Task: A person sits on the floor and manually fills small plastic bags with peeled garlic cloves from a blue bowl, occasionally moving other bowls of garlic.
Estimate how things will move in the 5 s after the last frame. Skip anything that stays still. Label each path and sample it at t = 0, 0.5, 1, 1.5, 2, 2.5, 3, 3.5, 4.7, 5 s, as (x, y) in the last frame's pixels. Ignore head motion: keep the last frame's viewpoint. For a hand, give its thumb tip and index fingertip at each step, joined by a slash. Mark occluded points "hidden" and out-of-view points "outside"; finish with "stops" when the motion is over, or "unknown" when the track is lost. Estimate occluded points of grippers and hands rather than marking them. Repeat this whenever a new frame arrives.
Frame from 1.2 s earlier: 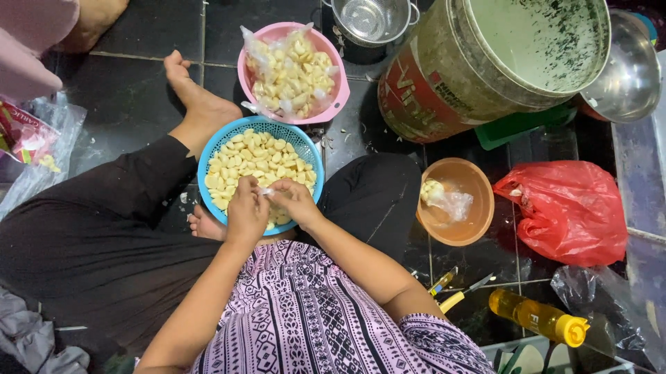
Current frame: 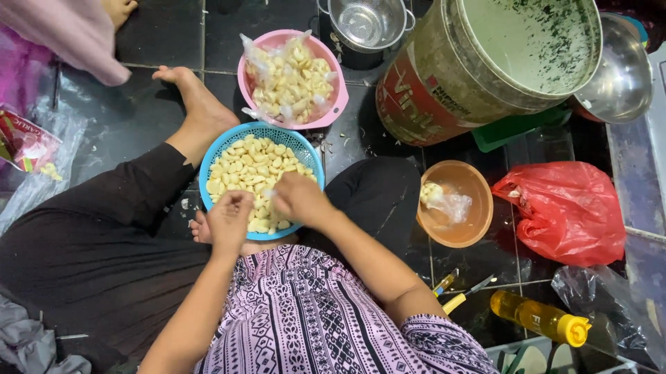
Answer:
small plastic bag of garlic cloves: (271, 210) (318, 74) stops
small plastic bag of garlic cloves: (440, 199) (440, 199) (432, 194) (424, 184) (339, 233) (313, 216) (307, 226) (288, 200) (277, 219) (284, 215)
left hand: (249, 197)/(250, 193) (250, 197)/(252, 196) (262, 199)/(262, 198) (289, 214)/(288, 202) (303, 255)/(300, 259) (298, 245)/(291, 251) (283, 249)/(279, 259) (262, 204)/(285, 225) (271, 220)/(269, 217) (276, 224)/(282, 227)
right hand: (274, 194)/(280, 192) (313, 104)/(311, 82) (442, 182)/(450, 183) (418, 185)/(426, 185) (356, 210)/(352, 214) (301, 250)/(303, 213) (307, 233)/(310, 200) (270, 236)/(274, 231) (275, 208)/(272, 210) (275, 205)/(276, 199)

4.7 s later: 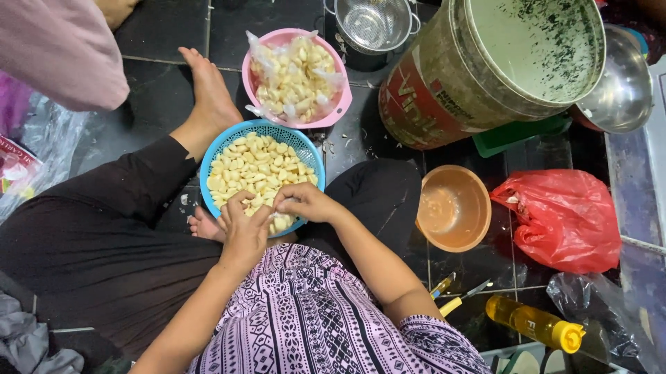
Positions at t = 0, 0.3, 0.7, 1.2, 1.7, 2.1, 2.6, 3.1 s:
small plastic bag of garlic cloves: (279, 218) (286, 214) (278, 218) (272, 216) (271, 214) (271, 215) (290, 189) (318, 75)
left hand: (272, 219)/(270, 216) (277, 223)/(283, 226) (272, 221)/(275, 214) (262, 209)/(268, 201) (262, 203)/(260, 199) (267, 207)/(267, 208) (269, 198)/(265, 190) (310, 202)/(306, 190)
right hand: (276, 207)/(274, 208) (277, 204)/(278, 198) (272, 206)/(273, 195) (269, 205)/(266, 197) (275, 199)/(281, 189) (271, 199)/(260, 195) (291, 168)/(293, 165) (300, 95)/(296, 80)

